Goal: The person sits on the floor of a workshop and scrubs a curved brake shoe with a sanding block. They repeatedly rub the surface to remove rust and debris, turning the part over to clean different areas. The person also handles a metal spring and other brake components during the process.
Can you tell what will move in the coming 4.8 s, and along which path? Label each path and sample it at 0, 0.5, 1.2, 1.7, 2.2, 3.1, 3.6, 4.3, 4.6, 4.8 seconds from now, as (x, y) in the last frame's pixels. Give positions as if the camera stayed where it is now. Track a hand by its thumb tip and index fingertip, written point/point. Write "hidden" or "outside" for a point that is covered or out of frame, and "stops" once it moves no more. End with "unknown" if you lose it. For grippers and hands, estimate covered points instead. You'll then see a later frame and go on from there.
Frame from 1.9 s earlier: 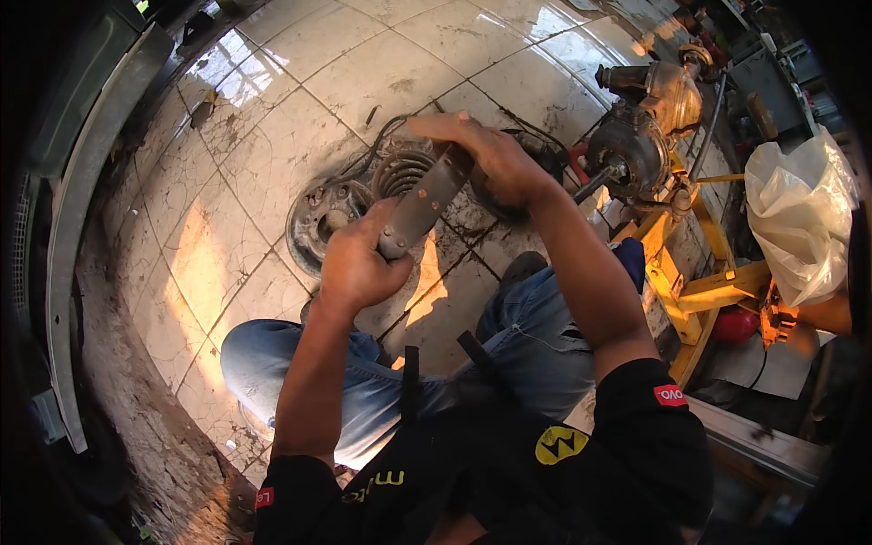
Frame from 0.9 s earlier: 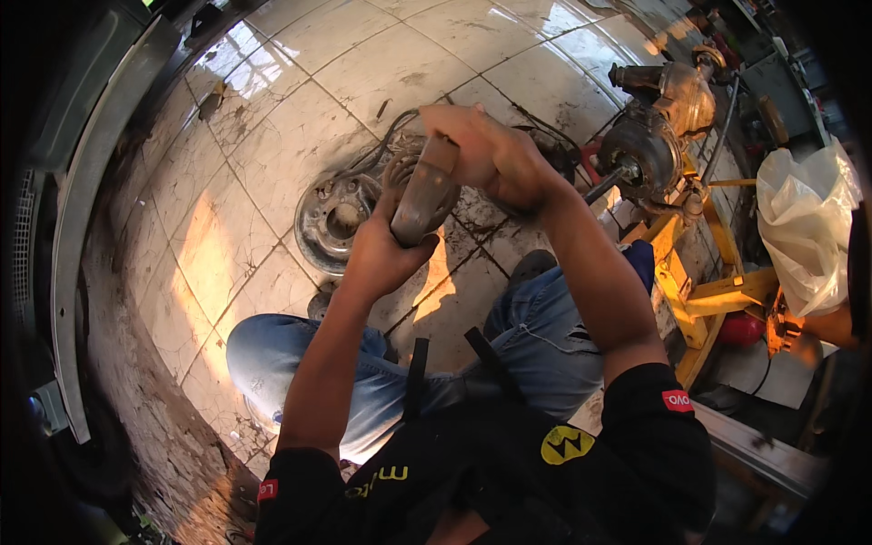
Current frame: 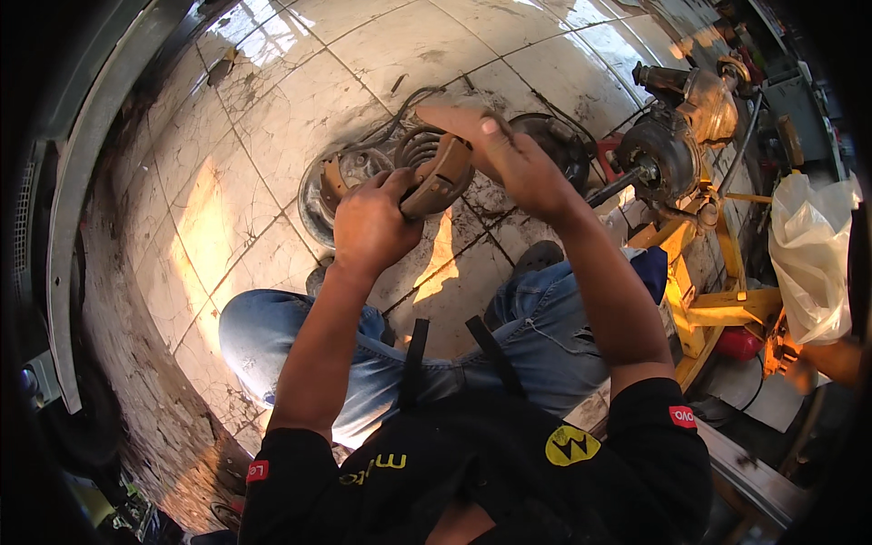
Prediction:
curved rusty brake shoe: (425, 193) (386, 200) (379, 185) (384, 181) (399, 180) (404, 194) (408, 186) (360, 156) (372, 140) (345, 145)
reddish-brown sandpaper sheet: (454, 123) (422, 150) (430, 141) (428, 134) (439, 128) (445, 148) (448, 142) (452, 101) (430, 83) (397, 93)
left hand: (414, 210)/(412, 176) (357, 213)/(378, 171) (356, 193)/(372, 160) (364, 191)/(381, 155) (374, 191)/(389, 155) (378, 198)/(398, 158) (376, 199)/(398, 155) (335, 177)/(343, 126) (345, 169)/(360, 118) (321, 166)/(339, 117)
right hand: (482, 119)/(448, 125) (452, 146)/(432, 147) (465, 117)/(407, 140) (468, 111)/(432, 137) (480, 112)/(437, 138) (483, 119)/(453, 149) (490, 120)/(445, 143) (500, 70)/(413, 85) (464, 49)/(425, 83) (424, 69)/(409, 88)

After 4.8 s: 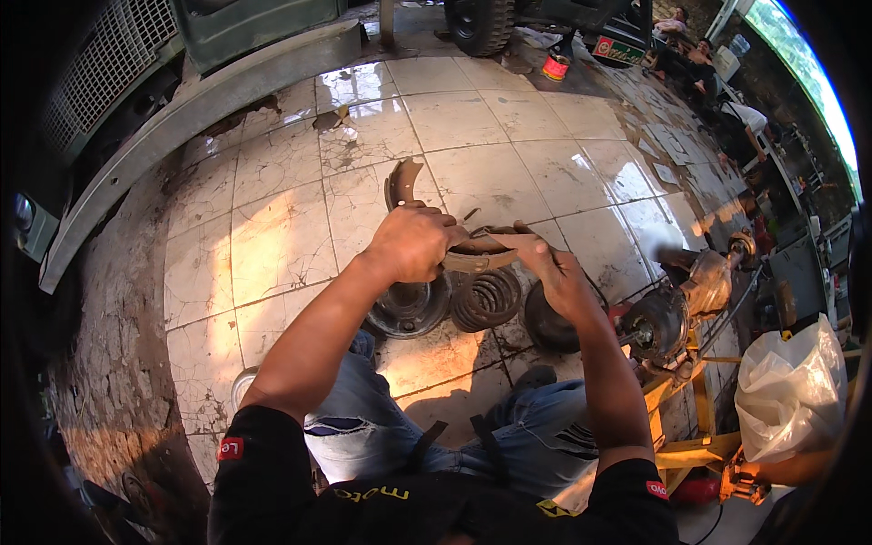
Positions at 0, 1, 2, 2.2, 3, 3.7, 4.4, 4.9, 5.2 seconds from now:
curved rusty brake shoe: (458, 259) (466, 269) (485, 284) (491, 280) (497, 282) (481, 277) (487, 274) (475, 269) (475, 272)
reddish-brown sandpaper sheet: (512, 243) (529, 257) (528, 269) (530, 264) (531, 264) (538, 268) (566, 265) (535, 265) (522, 266)
left hand: (434, 265)/(461, 237) (441, 275)/(459, 251) (458, 286)/(475, 267) (462, 284)/(478, 265) (467, 289)/(483, 269) (456, 285)/(476, 263) (464, 282)/(483, 256) (455, 270)/(483, 248) (452, 277)/(478, 257)
right hand: (540, 238)/(515, 240) (551, 248)/(515, 254) (552, 259)/(518, 267) (556, 260)/(527, 268) (557, 259)/(526, 267) (557, 254)/(524, 257) (586, 251)/(558, 255) (550, 267)/(523, 256) (545, 262)/(517, 260)

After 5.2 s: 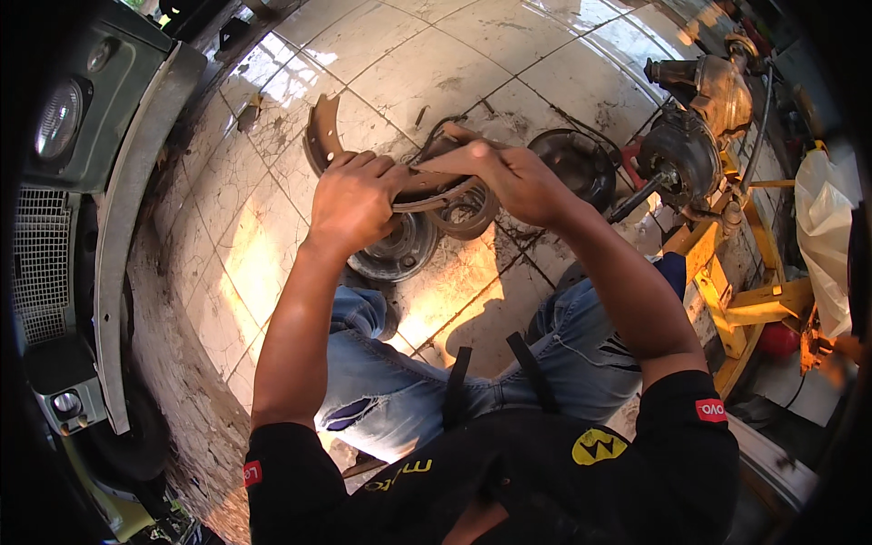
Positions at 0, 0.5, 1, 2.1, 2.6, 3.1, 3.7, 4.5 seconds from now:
curved rusty brake shoe: (409, 193) (401, 206) (407, 205) (407, 213) (417, 218) (416, 213) (424, 210) (427, 215)
reddish-brown sandpaper sheet: (451, 162) (438, 172) (454, 172) (450, 175) (454, 185) (467, 182) (467, 174) (485, 176)
left hand: (388, 212)/(403, 176) (383, 212)/(396, 176) (385, 217)/(399, 179) (393, 231)/(410, 190) (398, 239)/(412, 205) (396, 233)/(413, 197) (402, 231)/(414, 199) (407, 232)/(418, 202)
right hand: (473, 146)/(447, 157) (467, 154)/(446, 160) (480, 159)/(455, 160) (476, 165)/(455, 178) (470, 168)/(454, 192) (480, 158)/(454, 186) (484, 150)/(464, 184) (492, 150)/(465, 182)

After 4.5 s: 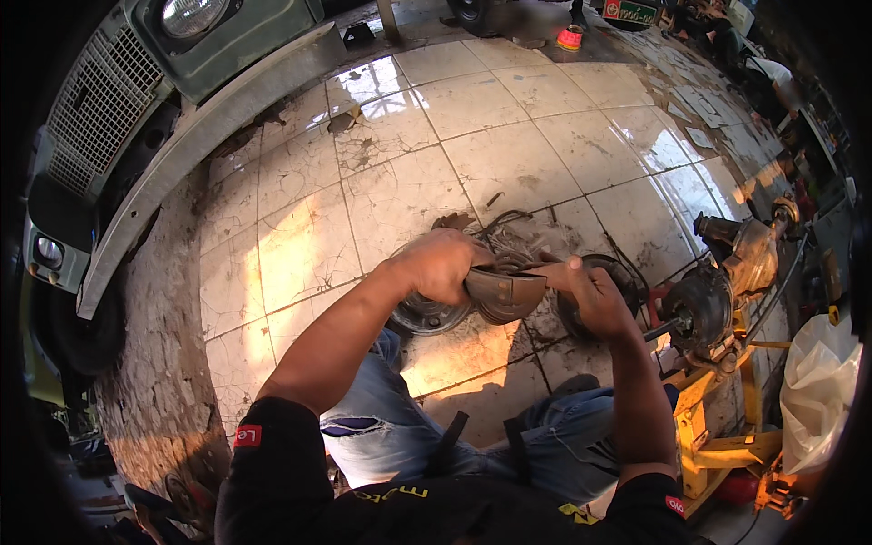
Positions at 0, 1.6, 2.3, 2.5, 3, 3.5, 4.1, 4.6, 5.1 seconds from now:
curved rusty brake shoe: (488, 287) (475, 294) (474, 281) (475, 276) (484, 278) (481, 276) (494, 269) stops
reddish-brown sandpaper sheet: (550, 274) (529, 275) (542, 277) (535, 261) (589, 255) (541, 272) (559, 278) (573, 254) (561, 266)
left hand: (466, 294)/(484, 273) (458, 298)/(483, 272) (459, 279)/(485, 255) (458, 281)/(482, 254) (461, 283)/(489, 259) (461, 278)/(488, 255) (471, 278)/(498, 249) (475, 269)/(501, 241) (474, 269)/(501, 247)
right hand: (565, 256)/(531, 273) (553, 271)/(527, 277) (561, 273)/(530, 267) (561, 260)/(528, 256) (621, 233)/(576, 242) (560, 271)/(532, 263) (586, 244)/(546, 244) (609, 234)/(567, 237) (586, 239)/(558, 253)

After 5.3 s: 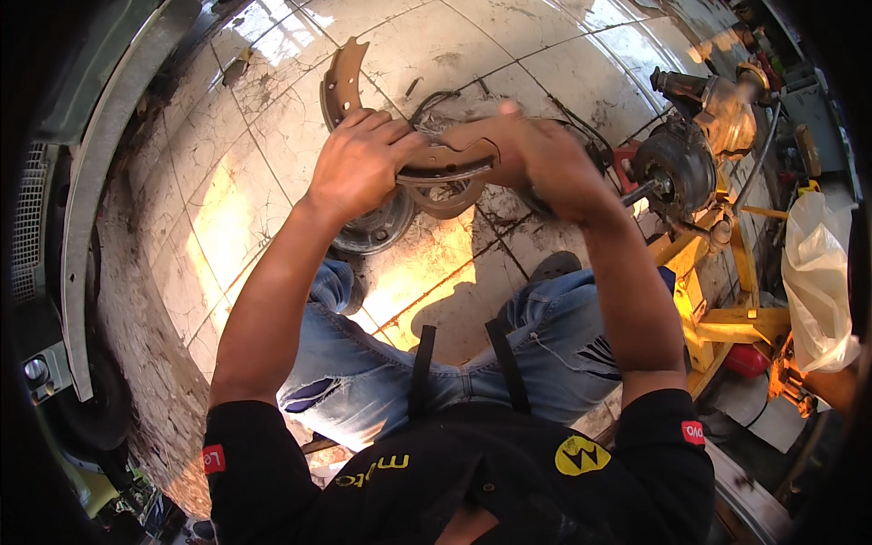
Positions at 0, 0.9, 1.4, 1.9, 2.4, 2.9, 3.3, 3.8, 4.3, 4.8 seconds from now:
curved rusty brake shoe: (414, 166) (417, 169) (395, 139) (370, 183) (421, 217) (426, 230) (435, 242) (435, 239) (440, 245) (433, 248)
reddish-brown sandpaper sheet: (490, 146) (497, 152) (527, 112) (519, 86) (455, 194) (452, 205) hidden hidden hidden hidden
left hand: (393, 171)/(417, 141) (395, 170)/(418, 144) (394, 157)/(406, 108) (371, 119)/(387, 125) (425, 154)/(431, 158) (433, 171)/(434, 168) (438, 172)/(437, 178) stops
right hand: (503, 104)/(491, 137) (513, 105)/(502, 132) (577, 69)/(530, 87) (545, 80)/(514, 71) (462, 151)/(453, 96) (457, 194)/(443, 127) (465, 192)/(449, 131) (460, 195)/(453, 141) (466, 172)/(460, 134) (469, 171)/(462, 132)

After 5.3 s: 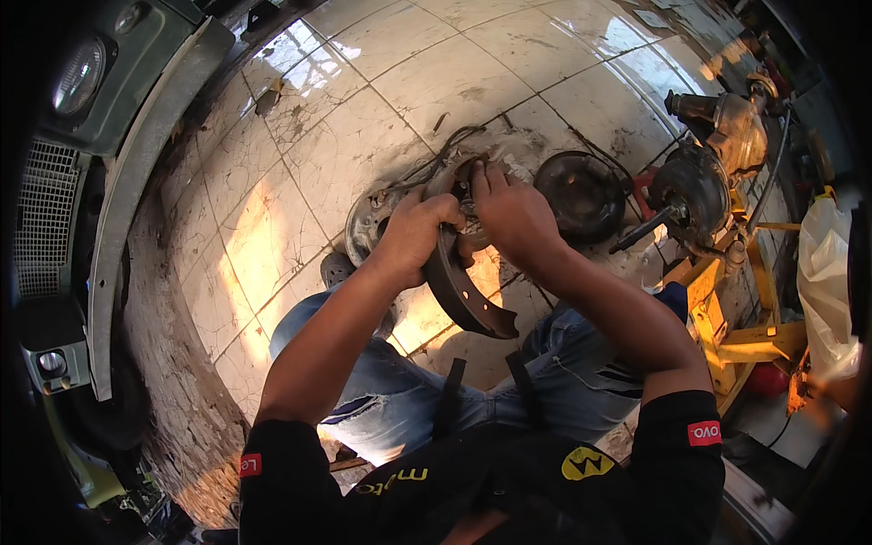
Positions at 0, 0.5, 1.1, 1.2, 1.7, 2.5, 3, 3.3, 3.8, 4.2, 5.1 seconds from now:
curved rusty brake shoe: (443, 268) (433, 248) (451, 227) (445, 219) (448, 240) (451, 240) (440, 233) (459, 246) (468, 243) (466, 239) (446, 231)
reddish-brown sandpaper sheet: (470, 243) (517, 134) (536, 111) (544, 92) hidden hidden (492, 112) hidden hidden hidden (524, 123)
left hand: (459, 206)/(461, 211) (443, 204)/(466, 192) (456, 161)/(450, 166) (438, 151)/(441, 170) (441, 163)/(444, 192) (438, 161)/(448, 182) (429, 151)/(445, 175) (449, 163)/(455, 184) (458, 172)/(446, 187) (451, 170)/(457, 193) (436, 160)/(451, 184)
right hand: (491, 199)/(489, 168) (516, 146)/(500, 143) (535, 124)/(529, 118) (545, 118)/(540, 104) (473, 176)/(475, 138) (477, 180)/(472, 141) (512, 152)/(502, 110) (488, 171)/(487, 130) (493, 175)/(493, 132) (487, 177)/(485, 136) (524, 150)/(521, 118)

